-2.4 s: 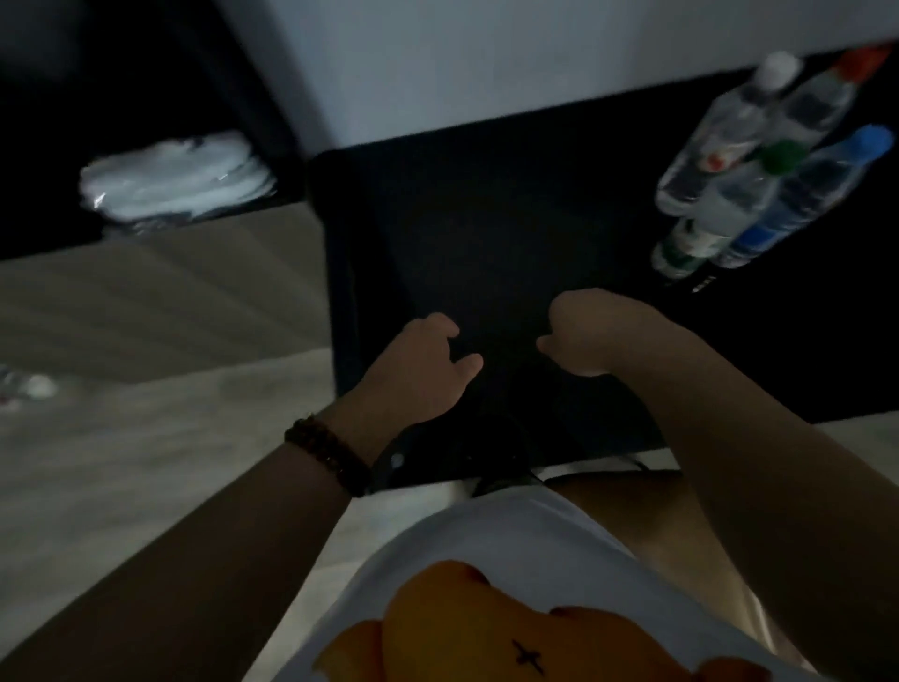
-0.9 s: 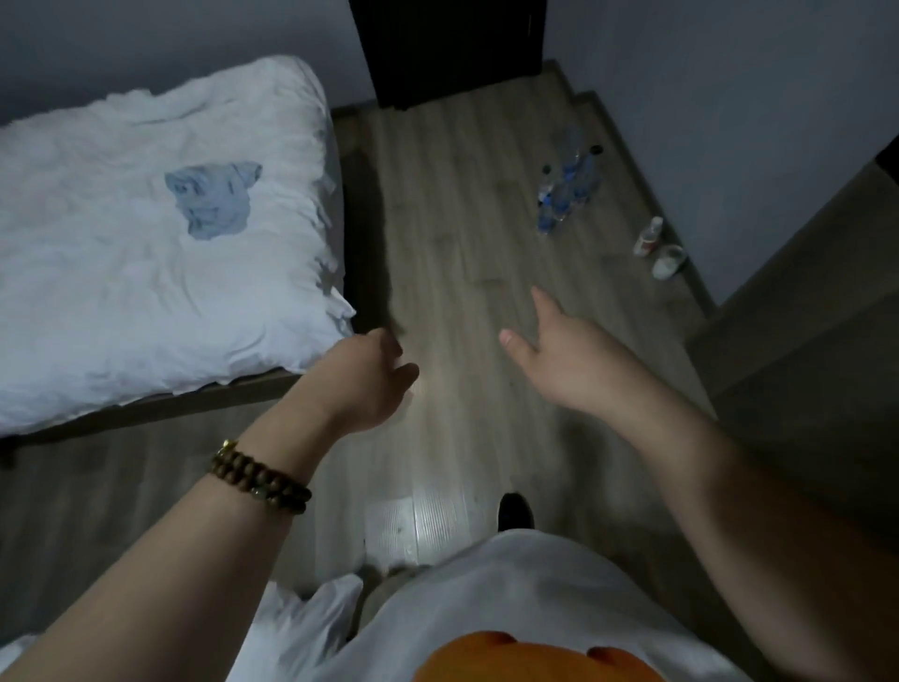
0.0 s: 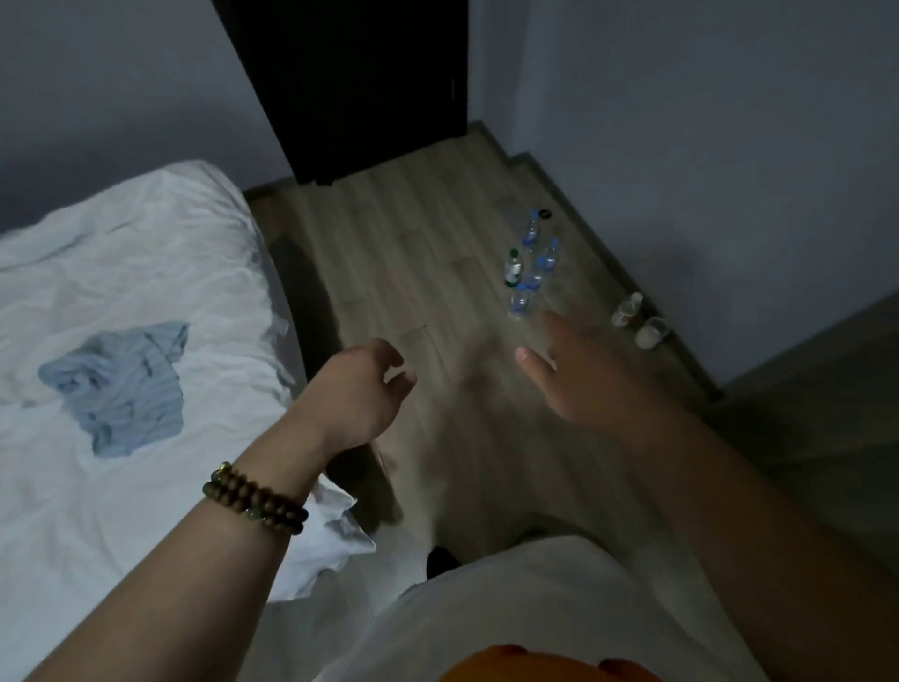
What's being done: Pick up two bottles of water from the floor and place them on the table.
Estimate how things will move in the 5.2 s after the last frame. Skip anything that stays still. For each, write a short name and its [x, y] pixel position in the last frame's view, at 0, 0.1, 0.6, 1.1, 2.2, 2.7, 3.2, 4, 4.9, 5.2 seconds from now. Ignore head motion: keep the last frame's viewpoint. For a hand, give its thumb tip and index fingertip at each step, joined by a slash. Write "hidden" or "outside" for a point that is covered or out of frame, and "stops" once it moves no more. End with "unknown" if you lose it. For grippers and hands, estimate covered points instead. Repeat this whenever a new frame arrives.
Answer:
left hand: [412, 367]/[397, 357] [412, 333]/[402, 325] [396, 186]/[391, 185] [425, 105]/[424, 108] [473, 44]/[473, 50] [481, 70]/[480, 75] [474, 149]/[476, 154] [515, 231]/[520, 229] [527, 227]/[529, 218] [533, 228]/[539, 217]
right hand: [520, 344]/[542, 314] [514, 316]/[535, 298] [479, 169]/[498, 170] [483, 95]/[497, 111] [498, 61]/[513, 78] [511, 64]/[521, 79] [485, 167]/[498, 183] [508, 253]/[530, 243] [511, 253]/[523, 254] [511, 243]/[520, 247]

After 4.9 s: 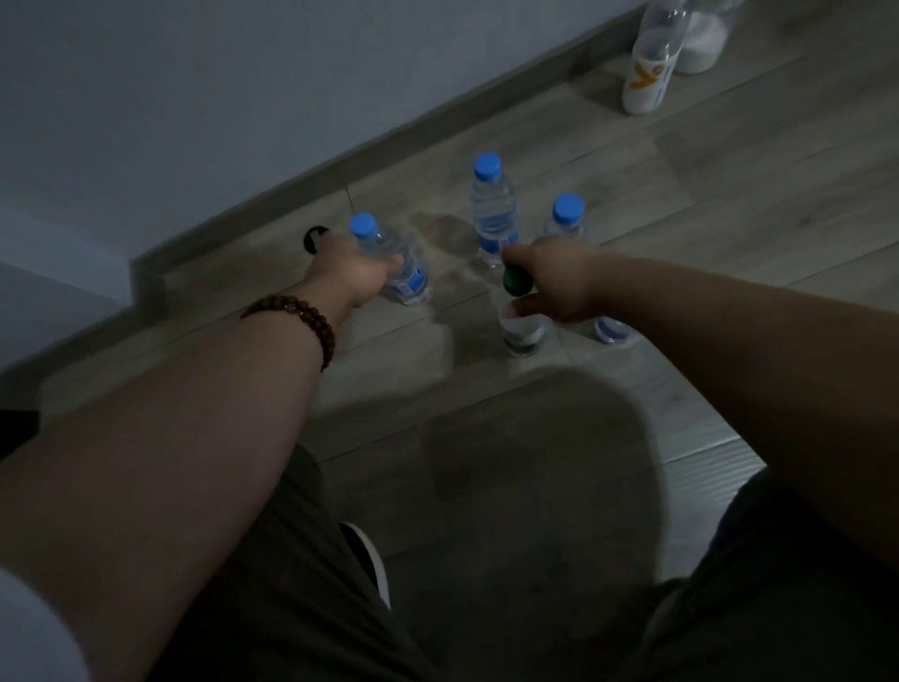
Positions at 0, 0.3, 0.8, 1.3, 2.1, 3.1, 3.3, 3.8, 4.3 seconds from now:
green-capped water bottle: [523, 315] [515, 315] [484, 337] [527, 318] hidden hidden hidden hidden hidden
blue-capped water bottle: [392, 262] [400, 266] [398, 260] [441, 272] hidden hidden hidden hidden hidden
left hand: [402, 252]/[364, 247] [403, 240]/[365, 220] [419, 235]/[392, 237] [455, 221]/[451, 235] unknown
right hand: [505, 310]/[507, 272] [498, 300]/[523, 267] [474, 257]/[485, 273] [514, 146]/[488, 219] unknown

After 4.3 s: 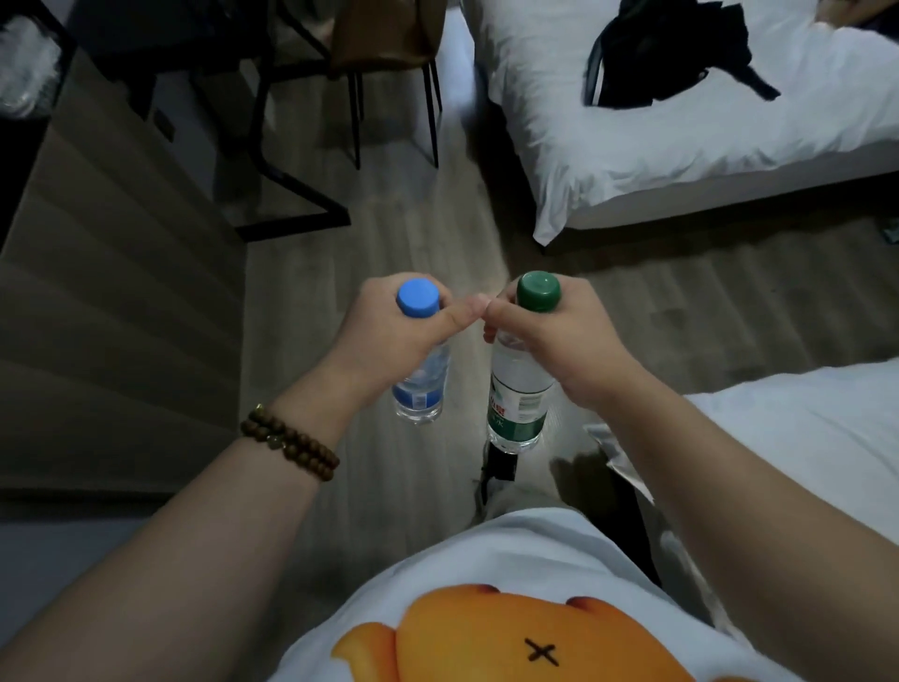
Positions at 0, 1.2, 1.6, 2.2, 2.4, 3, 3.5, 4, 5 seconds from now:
green-capped water bottle: [523, 373] [485, 173] [456, 131] [400, 64] [378, 49] [310, 23] [242, 24] [201, 24] [205, 31]
blue-capped water bottle: [420, 363] [380, 120] [361, 78] [321, 5] outside outside outside outside outside
left hand: [485, 300]/[451, 321] [380, 7]/[374, 12] outside outside outside outside outside outside outside
right hand: [478, 304]/[501, 324] outside/[421, 4] outside outside outside outside outside outside outside

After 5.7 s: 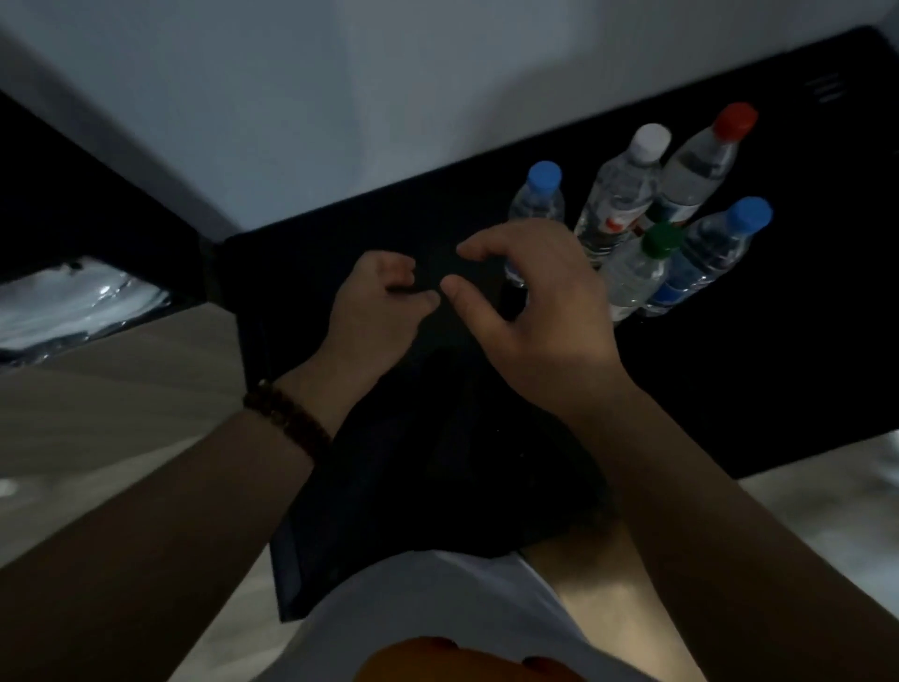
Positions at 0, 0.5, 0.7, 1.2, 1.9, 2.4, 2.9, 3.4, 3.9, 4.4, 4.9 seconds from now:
green-capped water bottle: [573, 289] [600, 268] [600, 268] hidden hidden hidden hidden hidden hidden hidden hidden
left hand: [435, 295]/[412, 269] [240, 572]/[220, 562] outside outside outside outside outside outside outside outside outside
right hand: [461, 277]/[477, 252] [273, 526]/[272, 507] [156, 681]/[167, 656] outside outside outside outside outside outside outside outside

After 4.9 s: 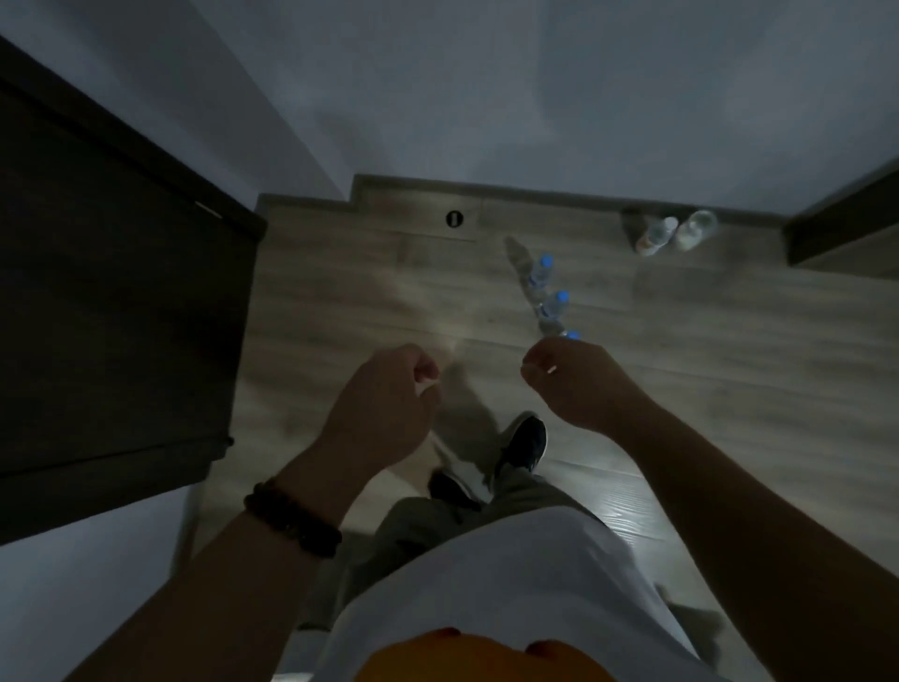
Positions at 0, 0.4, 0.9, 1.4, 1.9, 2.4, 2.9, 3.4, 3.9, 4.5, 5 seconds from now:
blue-capped water bottle: [539, 274] [539, 274] [539, 274] [539, 274] [539, 274] [539, 274] [543, 271] [530, 288] [490, 346] [555, 446] [876, 552]
blue-capped water bottle: [552, 309] [552, 309] [552, 309] [552, 309] [556, 303] [556, 301] [574, 292] [559, 292] [540, 372] [591, 487] [893, 669]
left hand: [438, 380]/[436, 371] [473, 328]/[473, 326] [501, 323]/[500, 321] [533, 290]/[523, 289] [540, 281]/[523, 278] [550, 273]/[533, 246] [562, 268]/[552, 260] [550, 274]/[544, 276] [504, 340]/[500, 338] [592, 466]/[593, 447] outside
right hand: [525, 363]/[527, 367] [527, 332]/[529, 336] [525, 335]/[526, 339] [560, 314]/[571, 310] [545, 308]/[563, 286] [552, 292]/[559, 289] [572, 283]/[576, 281] [559, 281]/[562, 279] [537, 363]/[545, 356] [611, 482]/[624, 476] outside

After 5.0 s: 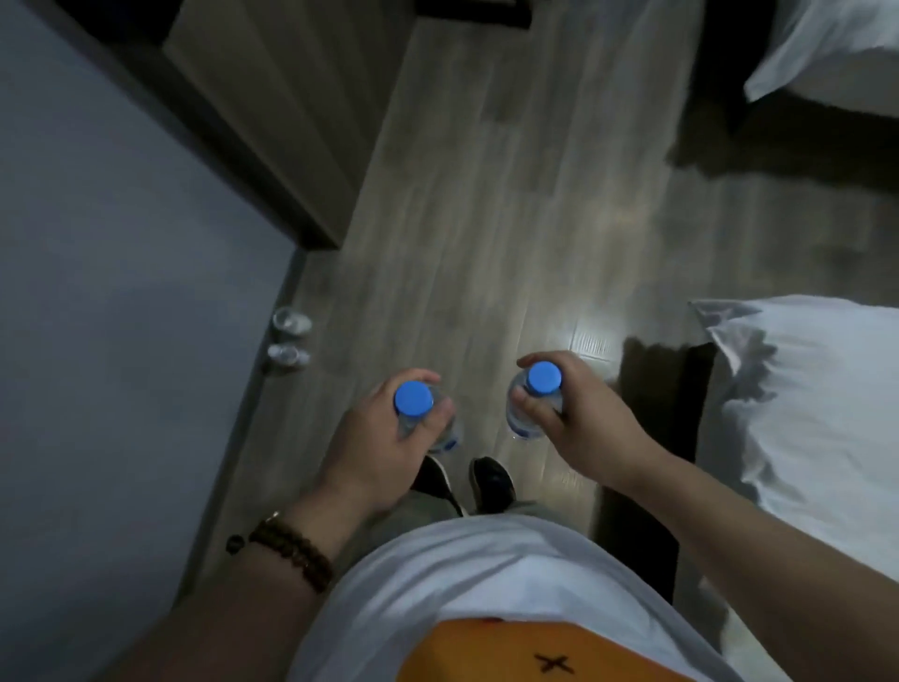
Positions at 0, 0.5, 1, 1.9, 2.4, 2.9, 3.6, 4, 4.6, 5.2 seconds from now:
blue-capped water bottle: [428, 419] [475, 137] outside outside outside outside outside outside outside outside
blue-capped water bottle: [534, 401] [590, 113] outside outside outside outside outside outside outside outside
left hand: [444, 402]/[438, 382] [501, 62]/[496, 80] outside outside outside outside outside outside outside outside
right hand: [517, 389]/[519, 364] [592, 69]/[596, 82] outside outside outside outside outside outside outside outside

